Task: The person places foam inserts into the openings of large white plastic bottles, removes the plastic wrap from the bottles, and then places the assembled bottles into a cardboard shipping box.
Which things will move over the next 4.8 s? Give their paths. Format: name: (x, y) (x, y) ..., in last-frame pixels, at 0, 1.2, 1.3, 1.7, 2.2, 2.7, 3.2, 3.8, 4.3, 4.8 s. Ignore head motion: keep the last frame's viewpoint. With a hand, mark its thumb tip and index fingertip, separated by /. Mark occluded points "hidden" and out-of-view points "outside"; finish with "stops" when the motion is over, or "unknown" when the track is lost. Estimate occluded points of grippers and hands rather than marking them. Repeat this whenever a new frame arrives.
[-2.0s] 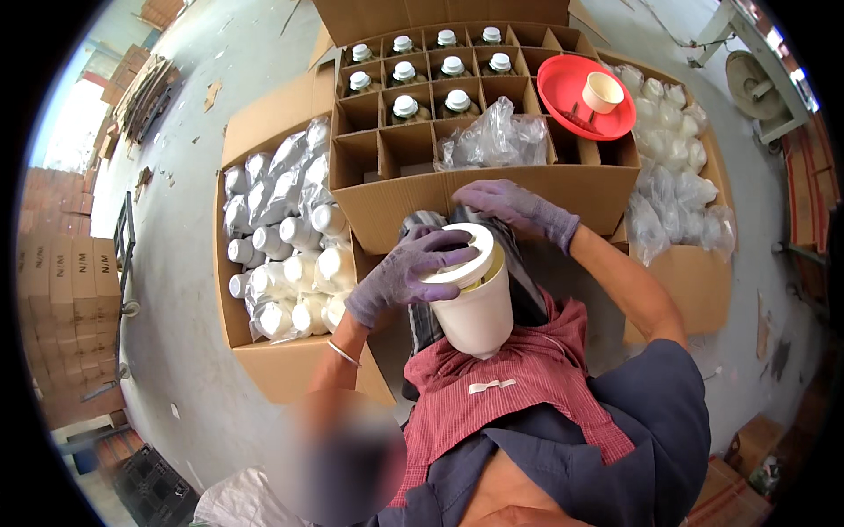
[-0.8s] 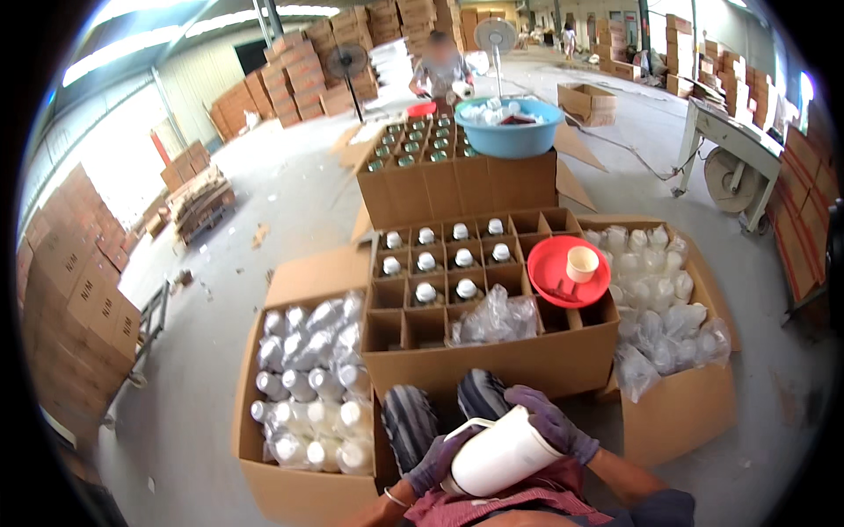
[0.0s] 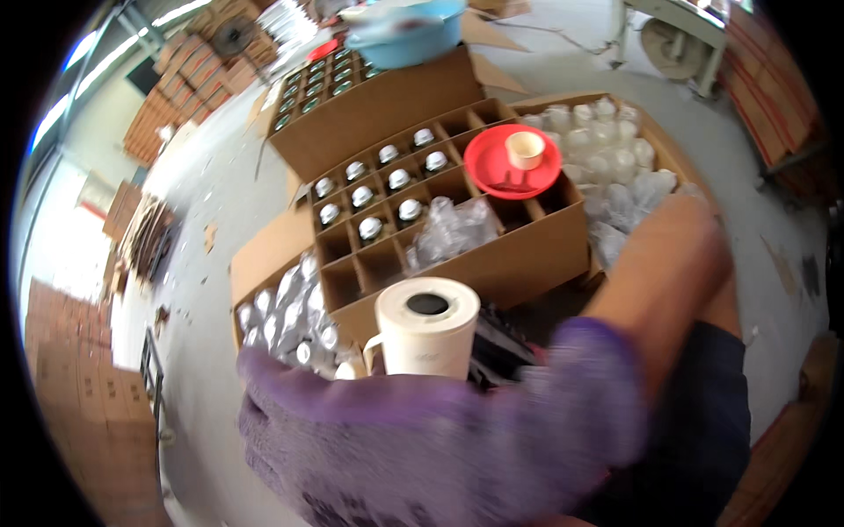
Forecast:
cream thermos jug body: (427, 345) (424, 346) (420, 344) (401, 344) (404, 361) (407, 359) (402, 367) (409, 346) (407, 369) (376, 304)
cream round thermos base: (427, 304) (444, 301) (438, 308) (413, 306) (422, 328) (429, 329) (417, 345) (446, 318) (398, 320) (319, 311)
cream cup lid: (524, 149) (524, 149) (524, 149) (524, 149) (524, 149) (524, 149) (524, 149) (524, 149) (524, 149) (509, 167)
red two-pronged wrench: (510, 186) (510, 186) (510, 186) (510, 186) (510, 186) (487, 170) (443, 351) (447, 287) (484, 188) (483, 206)
red plastic bowl: (512, 162) (512, 162) (512, 162) (512, 162) (512, 162) (512, 162) (512, 162) (512, 162) (512, 162) (492, 174)
left hand: (399, 369)/(414, 361) (389, 331)/(397, 323) (372, 326)/(385, 323) (345, 347)/(356, 342) (368, 359)/(368, 352) (372, 355)/(372, 351) (392, 353)/(393, 336) (356, 348)/(363, 344) (366, 378)/(351, 348) (414, 348)/(404, 344)
right hand: (396, 506)/(294, 506) (444, 322)/(411, 274) (442, 332)/(403, 290) (496, 178)/(496, 170) (511, 163)/(507, 153) (486, 173)/(481, 168) (437, 337)/(430, 337) (439, 302)/(443, 309) (490, 196)/(491, 183) (526, 189)/(526, 177)

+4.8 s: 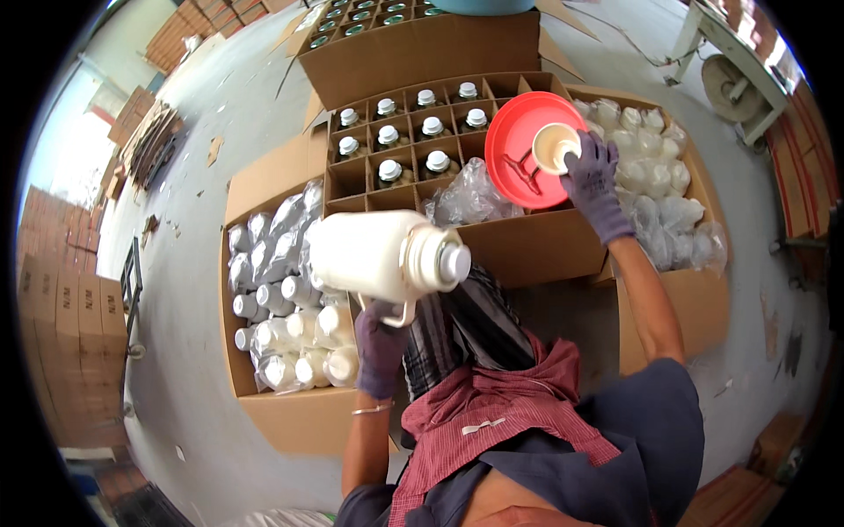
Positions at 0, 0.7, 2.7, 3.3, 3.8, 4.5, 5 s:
cream thermos jug body: (380, 256) (384, 227) (456, 364) (456, 364) (456, 364) (463, 364) (332, 374)
cream cup lid: (557, 148) (487, 220) (428, 316) (428, 316) (428, 316) (443, 311) (311, 362)
red plastic bowl: (535, 149) (545, 165) stops
clear plastic bag: hidden (302, 233) (305, 218) (351, 221) (402, 262) (447, 347) (323, 385)
left hand: (411, 312)/(401, 306) (423, 282)/(419, 276) (291, 210)/(299, 209) (351, 260)/(346, 241) (374, 334)/(383, 302) (379, 390)/(380, 361) (350, 416)/(358, 403)
right hand: (566, 175)/(568, 162) (504, 250)/(496, 219) (389, 249)/(378, 230) (369, 146)/(345, 158) (473, 297)/(474, 290) (532, 395)/(527, 390) (392, 335)/(382, 333)

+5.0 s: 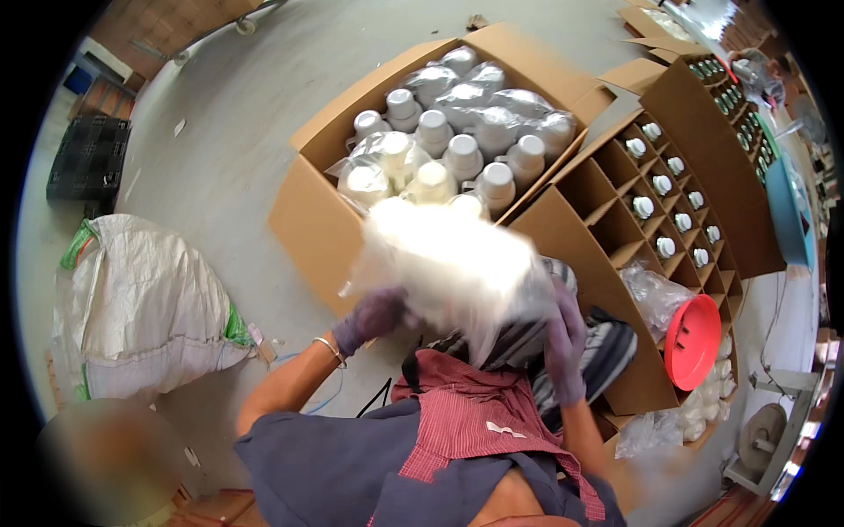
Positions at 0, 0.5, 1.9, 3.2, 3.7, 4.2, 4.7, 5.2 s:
cream thermos jug body: (448, 263) (325, 152) (339, 155) stops
cream cup lid: (413, 215) (313, 143) (336, 152) stops
clear plastic bag: (451, 274) (323, 148) (332, 153) stops
grey thermos jug body: (371, 128) (371, 128) (467, 97) (544, 377) (552, 380) (552, 371) (552, 371) (542, 363)
grey round thermos base: hidden hidden (436, 63) (581, 345) (589, 347) (630, 291) (641, 301) (646, 282)
grey cup lid: (368, 124) (368, 124) (516, 144) (704, 330) stops
left hand: (399, 299)/(416, 297) (355, 149)/(351, 159) (461, 149)/(458, 140) (588, 299)/(587, 320) (572, 304)/(591, 305) (608, 305)/(604, 287) (596, 327)/(626, 345) (601, 325)/(615, 315)
right hand: (544, 314)/(536, 300) (506, 272)/(508, 254) (538, 245)/(572, 212) (564, 380)/(574, 365) (601, 374)/(608, 356) (645, 313)/(660, 289) (642, 303)/(648, 274) (627, 205)/(639, 194)

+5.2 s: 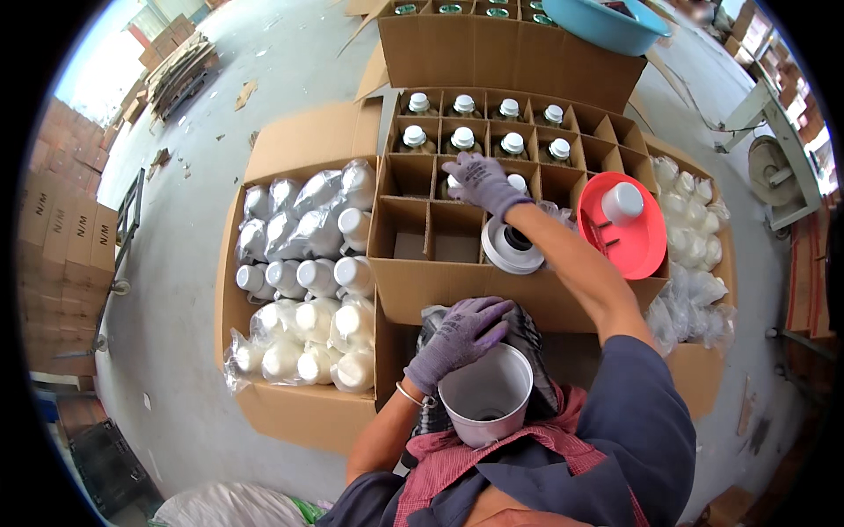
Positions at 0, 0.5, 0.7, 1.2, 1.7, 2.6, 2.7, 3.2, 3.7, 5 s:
grey thermos jug body: (485, 395) (491, 393) (491, 393) (490, 393) (440, 402) (478, 386) (473, 391) (478, 365) (498, 402) (514, 437)
grey round thermos base: (512, 244) (512, 244) (512, 244) (512, 244) (512, 244) (512, 244) (512, 244) (512, 244) (511, 237) (458, 258)
silver glass liner with white stopper: (455, 184) (465, 184) (498, 195) (470, 312) (486, 330) (516, 366) (504, 377) (472, 357) (503, 393) (514, 429)
left hand: (503, 327)/(509, 304) (438, 242)/(407, 204) (447, 273)/(391, 217) (459, 310)/(435, 236) (416, 412)/(398, 381) (489, 400)/(497, 357) (481, 393)/(490, 352) (466, 373)/(472, 332) (509, 367)/(506, 329) (523, 331)/(467, 249)
right hand: (449, 191)/(451, 169) (522, 165)/(521, 148) (574, 208)/(555, 195) (517, 341)/(513, 306) (515, 418)/(497, 367) (509, 424)/(523, 325) (504, 433)/(508, 343) (520, 391)/(528, 362) (512, 246)/(503, 218) (477, 267)/(488, 216)

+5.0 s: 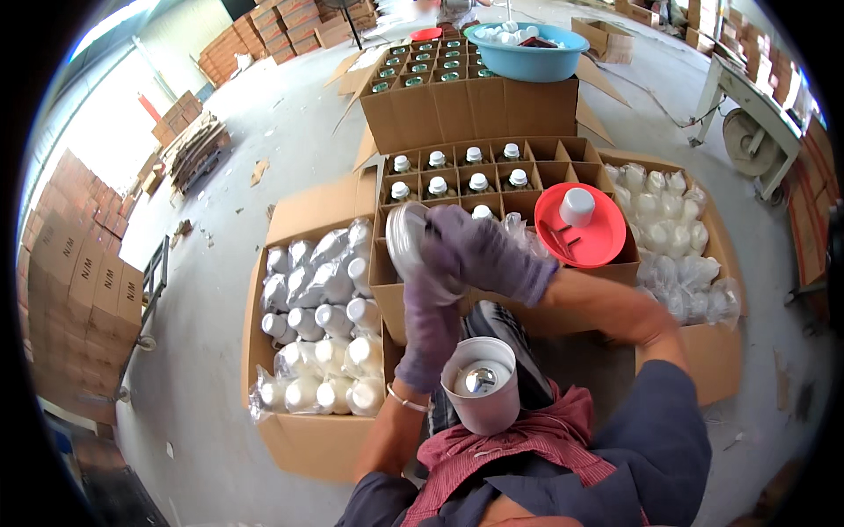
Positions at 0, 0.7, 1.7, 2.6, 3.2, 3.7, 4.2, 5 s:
grey thermos jug body: (481, 387) (487, 398) (501, 408) (508, 410) (494, 415) (499, 330) (504, 360) (474, 327)
grey round thermos base: (411, 242) (481, 365) (543, 386) (556, 395) (533, 392) (552, 320) (552, 331) (502, 291)
left hand: (462, 284)/(421, 240) (477, 413)/(496, 370) (474, 400)/(481, 388) (476, 399)/(484, 390) (481, 395)/(488, 382) (481, 346)/(485, 326) (461, 333)/(474, 335) (409, 323)/(418, 317)
right hand: (433, 255)/(431, 216) (485, 327)/(475, 329) (533, 397)/(528, 361) (552, 376)/(546, 367) (520, 419)/(496, 390) (548, 312)/(525, 304) (542, 323)/(531, 289) (542, 234)/(551, 222)

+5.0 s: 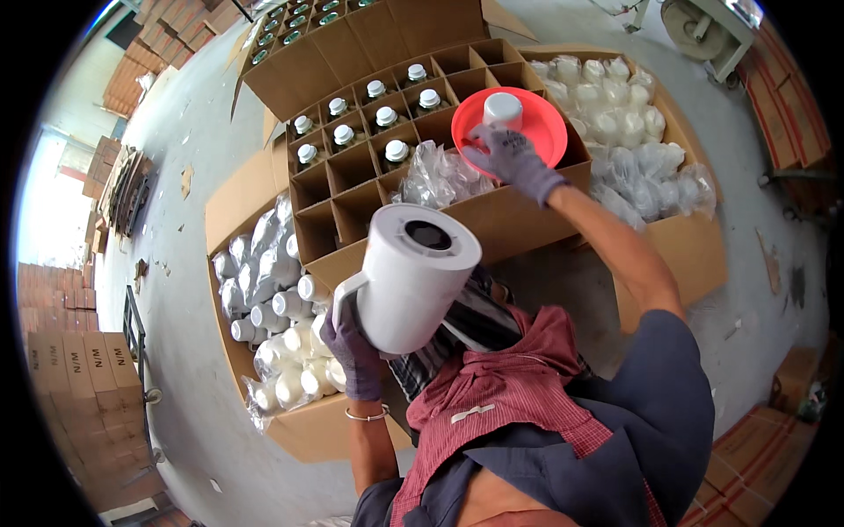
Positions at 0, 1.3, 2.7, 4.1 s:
red two-pronged wrench: (477, 145) (573, 376) hidden (510, 158)
grey thermos jug body: (409, 283) (477, 389) (351, 257) (312, 219)
grey round thermos base: (426, 237) (509, 368) (312, 226) (255, 199)
grey cup lid: (502, 112) (502, 112) (502, 112) (456, 231)
left hand: (341, 299)/(350, 288) (529, 368)/(532, 356) (364, 302)/(370, 280) (368, 277)/(365, 246)
right hand: (463, 156)/(472, 138) (543, 365)/(528, 368) (521, 171)/(520, 148) (419, 281)/(446, 206)

